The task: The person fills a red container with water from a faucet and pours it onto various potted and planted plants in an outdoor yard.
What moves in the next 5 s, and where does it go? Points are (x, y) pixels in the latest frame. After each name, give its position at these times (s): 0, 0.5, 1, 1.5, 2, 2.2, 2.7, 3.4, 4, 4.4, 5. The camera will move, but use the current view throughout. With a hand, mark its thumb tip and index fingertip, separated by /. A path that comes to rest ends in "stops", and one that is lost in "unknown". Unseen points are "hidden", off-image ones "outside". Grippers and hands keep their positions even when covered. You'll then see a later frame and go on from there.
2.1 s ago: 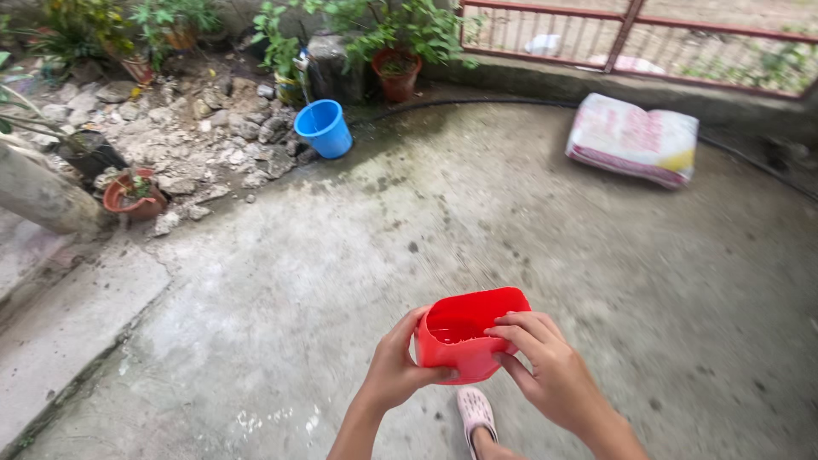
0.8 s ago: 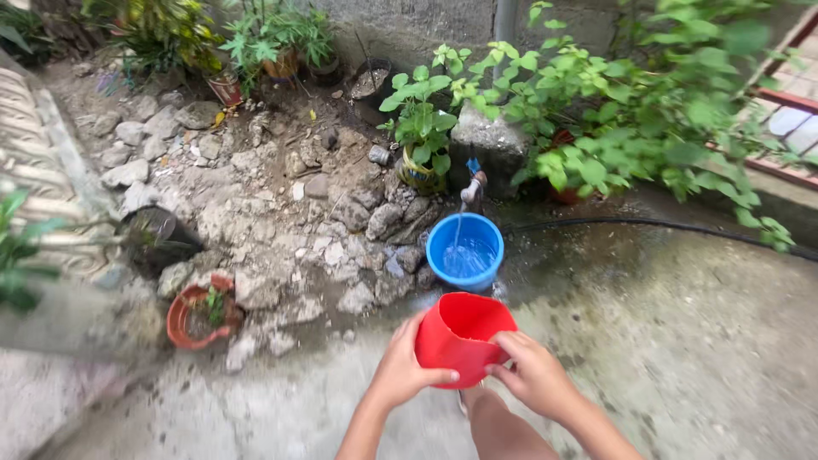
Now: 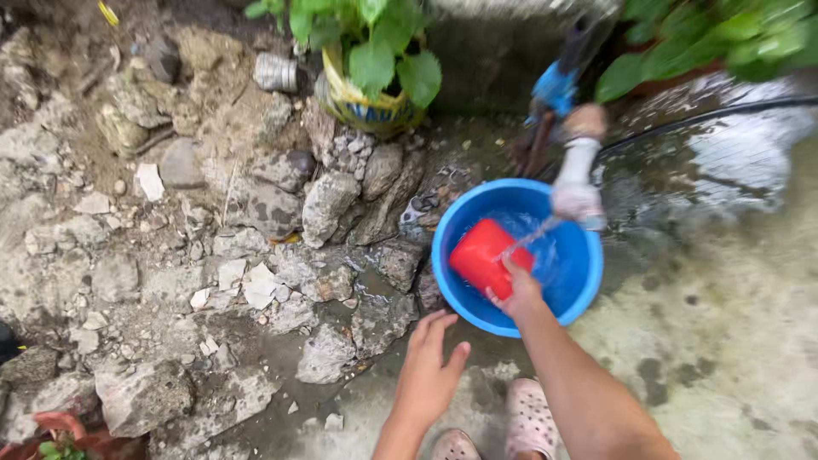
red plastic container: (489, 258) (512, 261) (607, 301) hidden hidden hidden hidden hidden hidden hidden hidden
left hand: (465, 347)/(452, 319) (457, 367)/(451, 344) outside/(478, 426) unknown
right hand: (508, 259)/(508, 262) (514, 261)/(531, 255) (607, 350)/(628, 343) unknown

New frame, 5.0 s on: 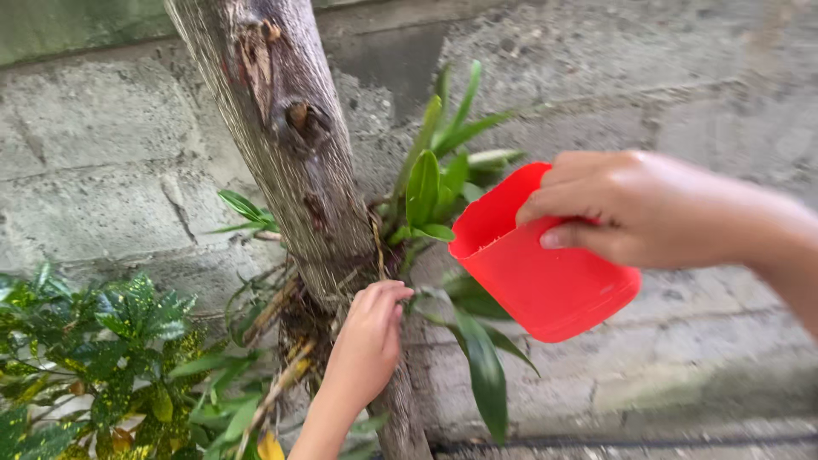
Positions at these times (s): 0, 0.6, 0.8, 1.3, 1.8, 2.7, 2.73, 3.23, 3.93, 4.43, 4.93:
red plastic container: (543, 256) (477, 91) (469, 132) (461, 137) (431, 139) (415, 124) (412, 123) (396, 114) (382, 166) (274, 350) (318, 310)
left hand: (397, 310)/(406, 293) (446, 228)/(438, 187) (419, 224)/(419, 191) (388, 199)/(386, 197) (379, 203)/(375, 203) (370, 189)/(366, 176) (371, 189)/(366, 177) (383, 175)/(379, 173) (285, 279)/(285, 270) (263, 338)/(272, 328) (278, 332)/(289, 329)
right hand: (552, 246)/(528, 231) (451, 68)/(431, 65) (448, 107)/(424, 102) (435, 126)/(414, 123) (403, 129)/(380, 129) (390, 108)/(369, 118) (387, 106)/(368, 117) (387, 92)/(362, 83) (381, 127)/(365, 105) (246, 312)/(246, 299) (285, 273)/(291, 267)

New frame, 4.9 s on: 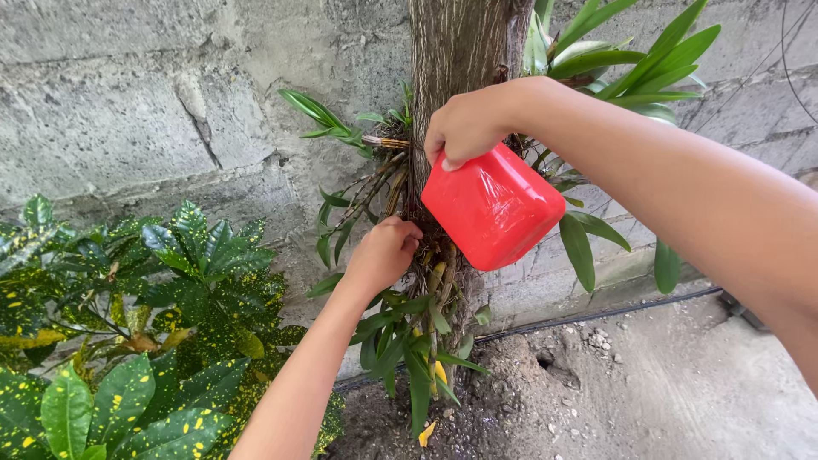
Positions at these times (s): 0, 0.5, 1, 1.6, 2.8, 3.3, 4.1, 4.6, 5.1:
red plastic container: (491, 204) (537, 242) (489, 234) (492, 262) (467, 222) (473, 241) (483, 268) outside hidden
left hand: (412, 242)/(418, 238) (408, 241)/(409, 237) (416, 230)/(426, 223) (403, 229)/(417, 224) (406, 224)/(419, 221) (404, 227)/(419, 223) (418, 254)/(429, 245) outside unknown
right hand: (454, 169)/(440, 166) (514, 212)/(507, 198) (444, 191)/(448, 193) (459, 212)/(472, 215) (431, 181)/(435, 193) (458, 214)/(474, 219) (492, 228)/(500, 223) outside unknown

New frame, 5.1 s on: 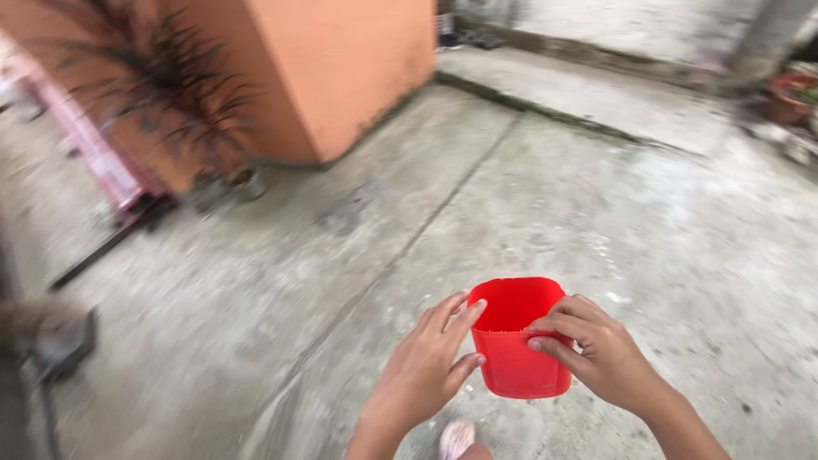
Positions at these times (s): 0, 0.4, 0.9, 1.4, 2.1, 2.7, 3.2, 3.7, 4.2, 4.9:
red plastic container: (520, 337) (665, 202) outside outside outside outside outside outside outside outside
left hand: (480, 362)/(477, 310) (641, 215)/(642, 209) outside outside outside outside outside outside outside outside
right hand: (537, 345)/(529, 331) (674, 238)/(672, 229) outside outside outside outside outside outside outside outside

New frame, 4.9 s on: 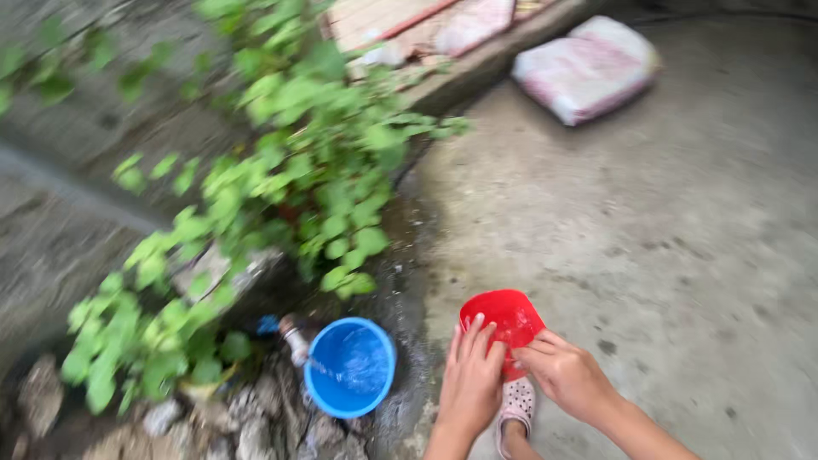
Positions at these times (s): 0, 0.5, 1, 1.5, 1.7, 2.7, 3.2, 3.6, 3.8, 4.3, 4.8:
red plastic container: (502, 331) (744, 288) outside outside outside outside outside outside outside outside outside
left hand: (498, 370)/(500, 349) (696, 313)/(702, 304) outside outside outside outside outside outside outside outside outside
right hand: (530, 368)/(518, 354) (749, 318)/(752, 300) outside outside outside outside outside outside outside outside outside

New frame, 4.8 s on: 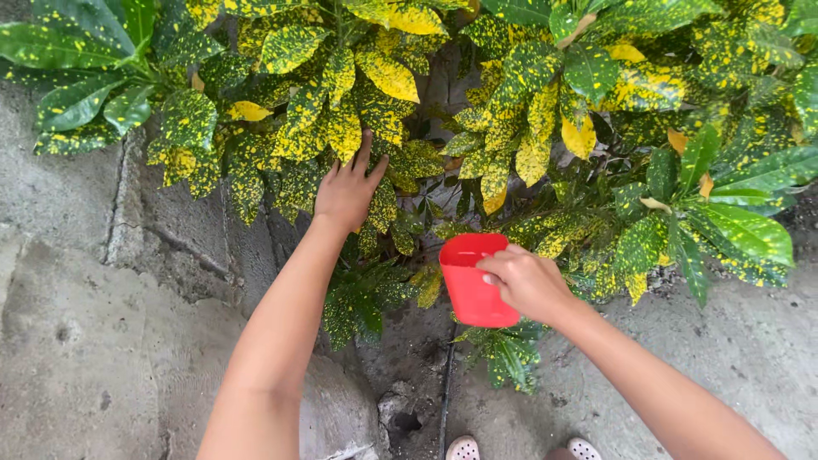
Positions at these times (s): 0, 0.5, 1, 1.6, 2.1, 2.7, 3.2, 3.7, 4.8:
red plastic container: (479, 280) (468, 276) (471, 277) (457, 270) (474, 273) (450, 255) (484, 296) (458, 267) outside
left hand: (351, 204)/(385, 156) (350, 206)/(380, 161) (347, 206)/(378, 162) (347, 205)/(374, 162) (343, 201)/(369, 169) (344, 207)/(368, 175) (342, 218)/(371, 180) (351, 223)/(373, 189) outside
right hand: (495, 278)/(480, 268) (460, 256)/(451, 255) (481, 274)/(467, 266) (446, 244)/(437, 244) (478, 258)/(470, 255) (440, 228)/(432, 224) (483, 270)/(472, 268) (431, 228)/(429, 224) outside

